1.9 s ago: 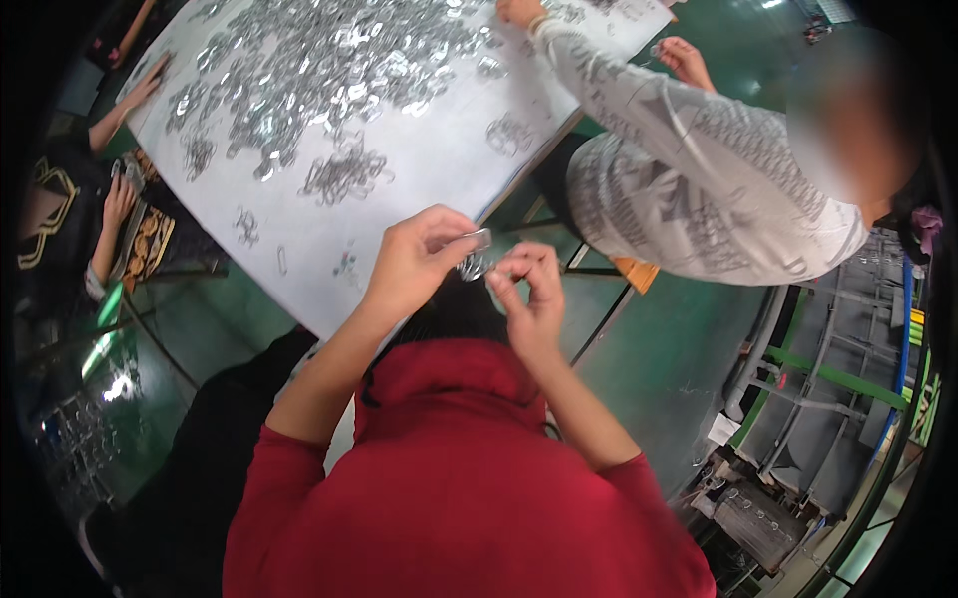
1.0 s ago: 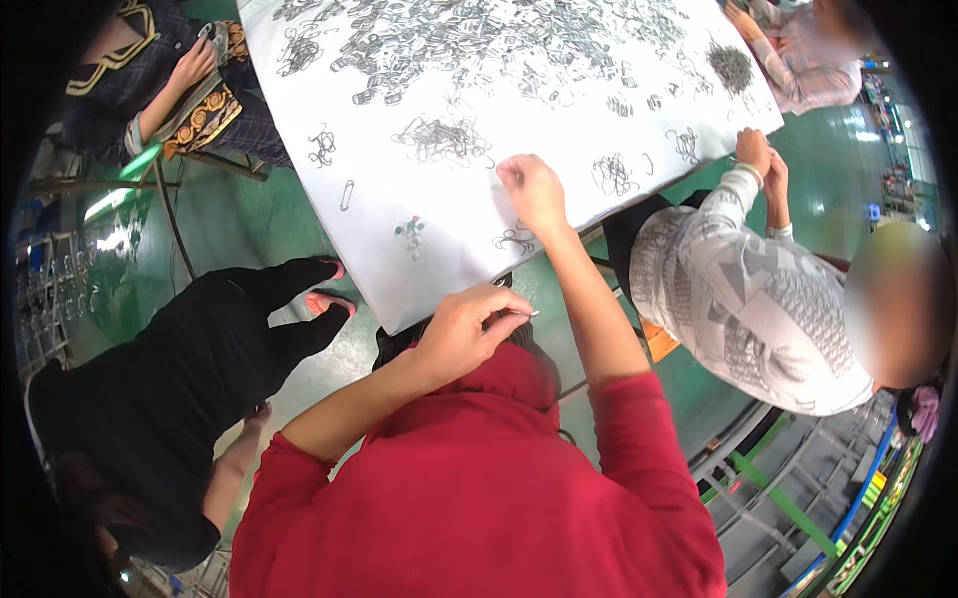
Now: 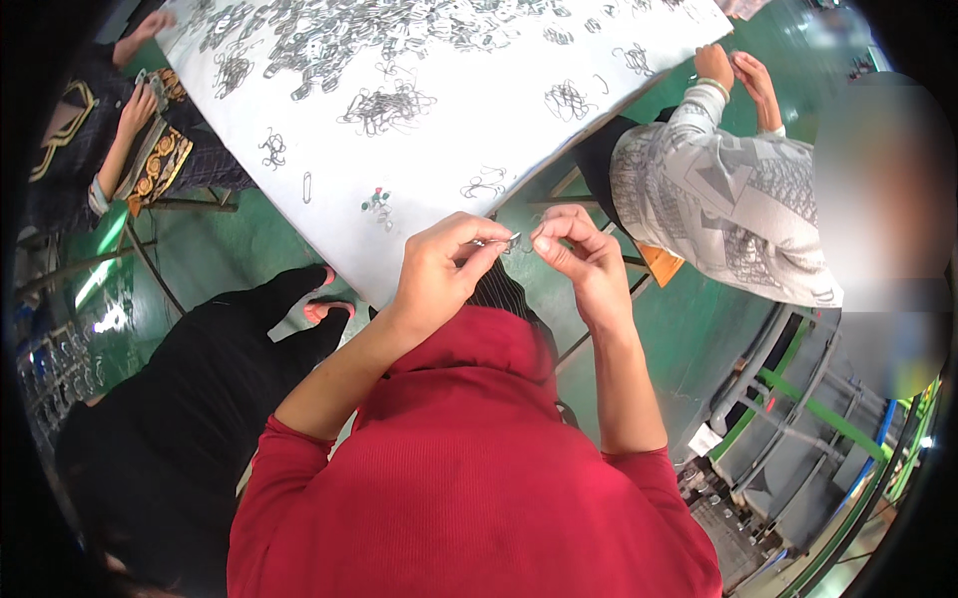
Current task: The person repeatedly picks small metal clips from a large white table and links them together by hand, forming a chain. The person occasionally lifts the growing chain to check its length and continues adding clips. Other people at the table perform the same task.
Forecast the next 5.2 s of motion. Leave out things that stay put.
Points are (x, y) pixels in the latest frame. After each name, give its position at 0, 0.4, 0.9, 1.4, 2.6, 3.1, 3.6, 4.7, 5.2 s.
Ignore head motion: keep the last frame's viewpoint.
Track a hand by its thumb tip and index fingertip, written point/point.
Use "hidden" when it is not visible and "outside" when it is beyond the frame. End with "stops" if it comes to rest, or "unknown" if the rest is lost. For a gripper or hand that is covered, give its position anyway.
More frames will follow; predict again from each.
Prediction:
long chain of linked metal clips: (506, 245) (519, 229) (534, 201) (515, 212) (516, 227) (509, 222) (511, 218) (525, 214) (511, 235)
flat silver metal clip: hidden hidden (480, 46) (478, 113) (516, 227) (509, 222) (513, 212) hidden hidden
thin wire hook: hidden hidden hidden hidden hidden (442, 95) (531, 213) hidden hidden
left hand: (495, 245)/(504, 234) (518, 235)/(523, 221) (481, 56)/(479, 49) (473, 111)/(472, 110) (508, 236)/(516, 225) (500, 231)/(510, 218) (500, 221)/(501, 210) (455, 82)/(458, 78) (514, 207)/(514, 204)
right hand: (535, 243)/(535, 238) (535, 229)/(541, 223) (556, 231)/(561, 222) (535, 224)/(539, 217) (420, 75)/(416, 71) (450, 102)/(455, 102) (533, 227)/(534, 227) (535, 235)/(540, 226) (532, 243)/(538, 237)

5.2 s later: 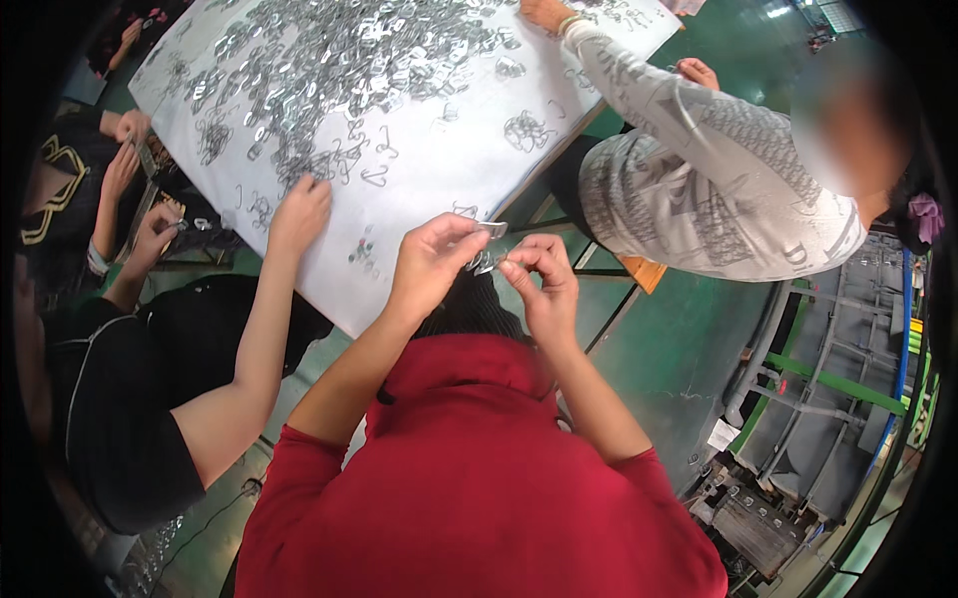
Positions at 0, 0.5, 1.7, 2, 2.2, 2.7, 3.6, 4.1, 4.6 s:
long chain of linked metal clips: (482, 262) (486, 249) (482, 257) (497, 258) (507, 256) (501, 239) (490, 258) (476, 275) (472, 265)
flat silver metal clip: (491, 229) (486, 241) (485, 254) (499, 255) (510, 254) hidden hidden hidden hidden
flat silver metal clip: hidden hidden hidden hidden hidden (436, 129) (490, 252) (478, 272) (474, 263)
thin wire hook: hidden hidden (491, 218) (513, 253) (525, 243) hidden hidden hidden hidden
left hand: (480, 235)/(481, 233) (472, 253)/(474, 246) (477, 266)/(476, 260) (486, 270)/(485, 262) (496, 267)/(498, 259) (439, 130)/(426, 129) (482, 258)/(487, 248) (470, 282)/(471, 270) (470, 268)/(473, 257)
right hand: (502, 266)/(507, 260) (485, 267)/(490, 259) (498, 193)/(496, 194) (515, 256)/(516, 258) (524, 253)/(527, 249) (531, 259)/(539, 254) (502, 267)/(504, 252) (373, 184)/(379, 178) (491, 211)/(490, 211)

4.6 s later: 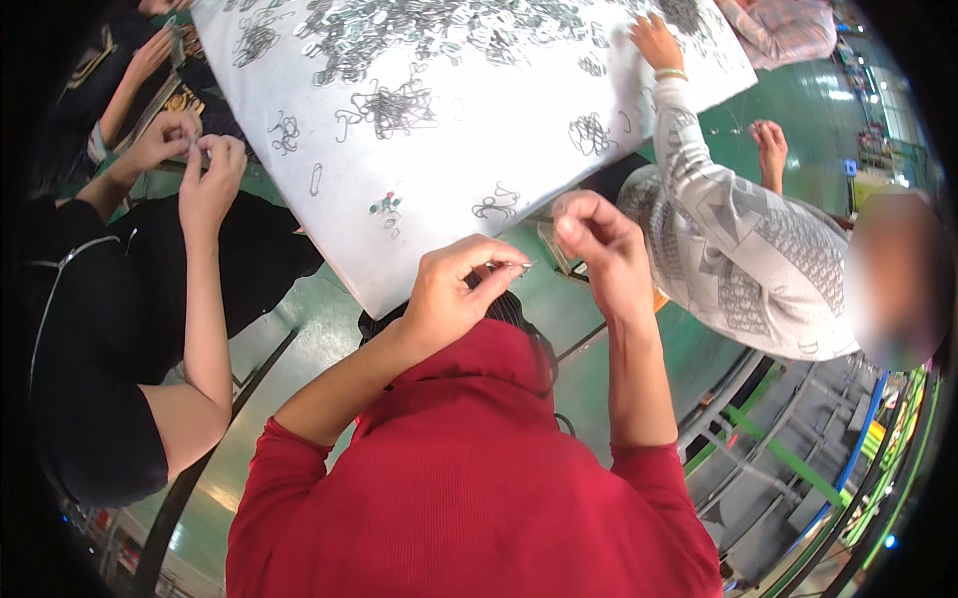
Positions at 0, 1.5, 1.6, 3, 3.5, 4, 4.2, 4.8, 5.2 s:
long chain of linked metal clips: (516, 268) (536, 255) (528, 259) (537, 250) (525, 262) (521, 262) (527, 254) (551, 248) (570, 249)
flat silver metal clip: hidden (545, 222) (539, 235) (537, 250) (528, 260) (523, 261) (529, 253) (553, 244) (569, 246)
thin wire hook: hidden hidden hidden (471, 111) (507, 106) (496, 136) (508, 153) (563, 243) (581, 249)
left hand: (513, 270)/(521, 260) (533, 223)/(557, 212) (529, 232)/(554, 220) (523, 259)/(539, 244) (516, 263)/(527, 254) (510, 261)/(520, 253) (518, 260)/(519, 253) (537, 252)/(542, 244) (562, 251)/(568, 243)
right hand: (560, 223)/(556, 221) (552, 270)/(555, 262) (546, 268)/(551, 260) (476, 117)/(485, 114) (519, 111)/(519, 114) (499, 133)/(502, 141) (519, 134)/(518, 142) (563, 252)/(566, 252) (584, 251)/(587, 249)

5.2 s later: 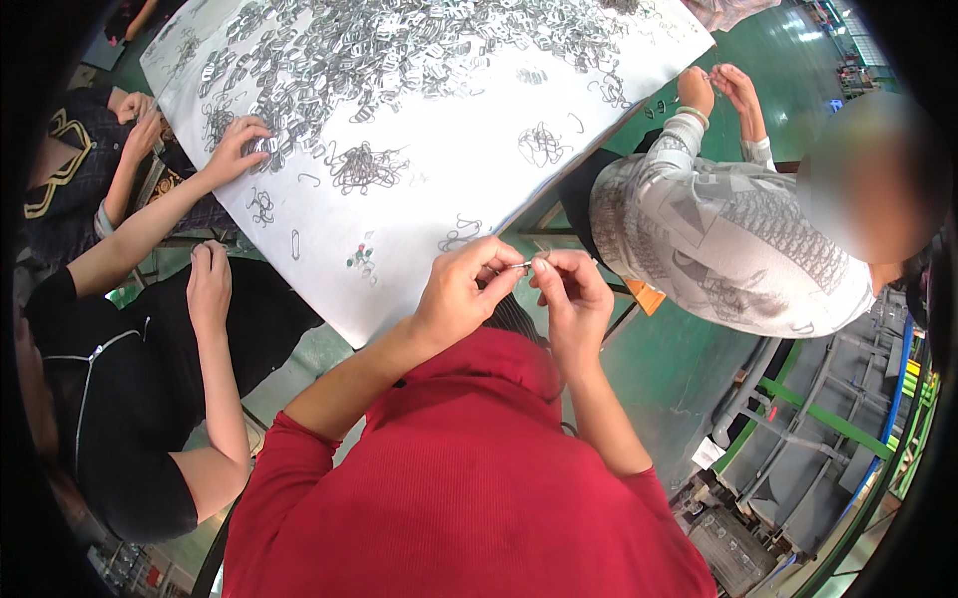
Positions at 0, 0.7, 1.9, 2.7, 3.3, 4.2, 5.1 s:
long chain of linked metal clips: (522, 268) (533, 234) (483, 281) (482, 287) (493, 274) (488, 296) (495, 290)
flat silver metal clip: hidden hidden (479, 168) (484, 264) (493, 256) (490, 294) (497, 286)
thin wire hook: hidden hidden hidden hidden hidden (425, 181) (523, 280)
left hand: (515, 271)/(519, 262) (429, 92)/(430, 78) (467, 168)/(474, 159) (473, 269)/(497, 246) (482, 265)/(502, 249) (482, 300)/(493, 289) (487, 294)/(489, 286)
right hand: (537, 266)/(540, 264) (555, 269)/(555, 262) (510, 286)/(510, 280) (494, 284)/(499, 278) (494, 281)/(500, 275) (436, 173)/(436, 171) (520, 292)/(524, 289)

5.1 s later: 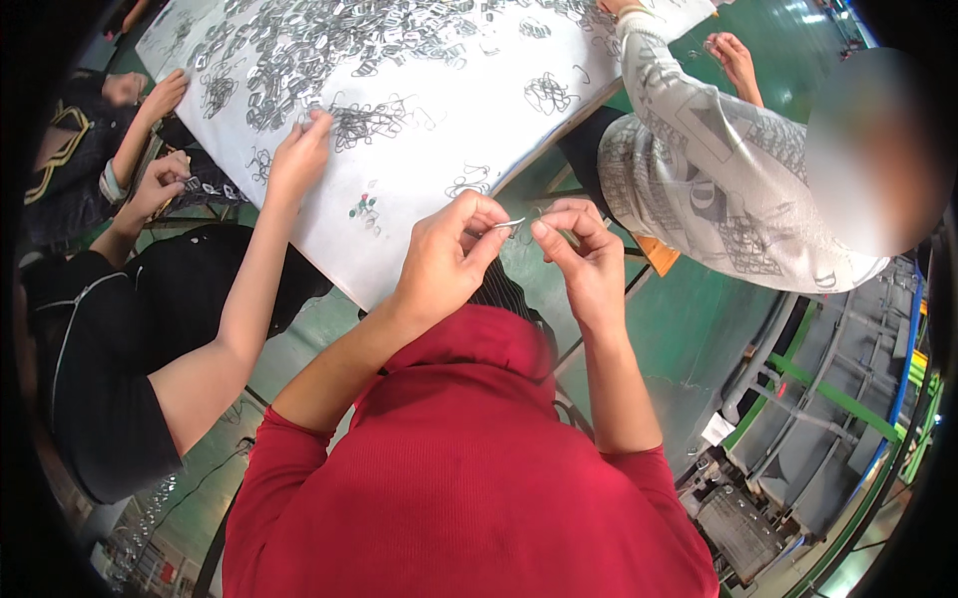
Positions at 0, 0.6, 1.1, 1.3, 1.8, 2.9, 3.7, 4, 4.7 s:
long chain of linked metal clips: (507, 227) (521, 216) (529, 202) (518, 198) (491, 200) (515, 236) (505, 233) (537, 263) hidden
flat silver metal clip: hidden hidden (486, 61) (510, 114) (499, 174) (516, 225) (539, 222) (579, 263) hidden
thin wire hook: hidden hidden hidden hidden hidden (419, 105) (591, 235) (614, 255) hidden
left hand: (498, 232)/(500, 222) (488, 92)/(488, 78) (487, 58)/(487, 60) (506, 118)/(516, 109) (487, 179)/(507, 161) (503, 234)/(510, 223) (526, 224)/(531, 214) (569, 266)/(572, 255) (701, 380)/(714, 373)
right hand: (535, 228)/(538, 226) (559, 230)/(571, 226) (550, 223)/(557, 214) (544, 204)/(554, 199) (507, 199)/(516, 192) (425, 114)/(431, 110) (588, 244)/(589, 240) (604, 268)/(605, 268) (716, 386)/(718, 383)

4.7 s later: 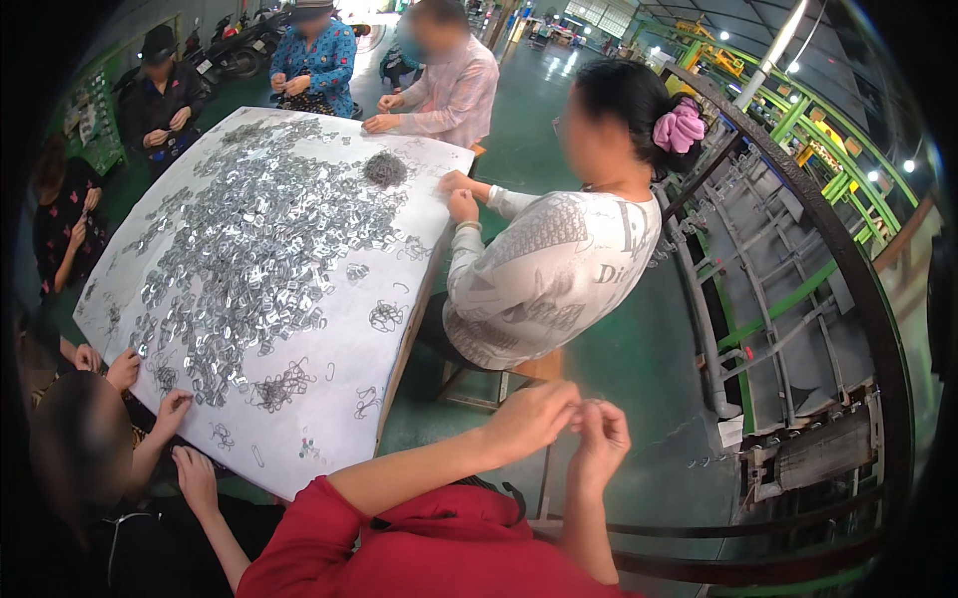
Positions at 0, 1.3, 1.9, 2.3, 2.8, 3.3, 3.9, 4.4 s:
long chain of linked metal clips: hidden (752, 452) (772, 438) (772, 442) (753, 458) stops
left hand: (571, 411)/(573, 400) (556, 348)/(568, 347) (561, 343)/(567, 343) (556, 346)/(564, 345) (533, 344)/(540, 342) (531, 347)/(538, 346) (527, 355)/(534, 353) (479, 371)/(485, 367)
right hand: (590, 406)/(592, 403) (887, 405)/(888, 408) (895, 392)/(895, 397) (891, 405)/(891, 410) (665, 502)/(668, 502) (655, 483)/(658, 482) (660, 486)/(661, 490) (658, 489)/(658, 492)

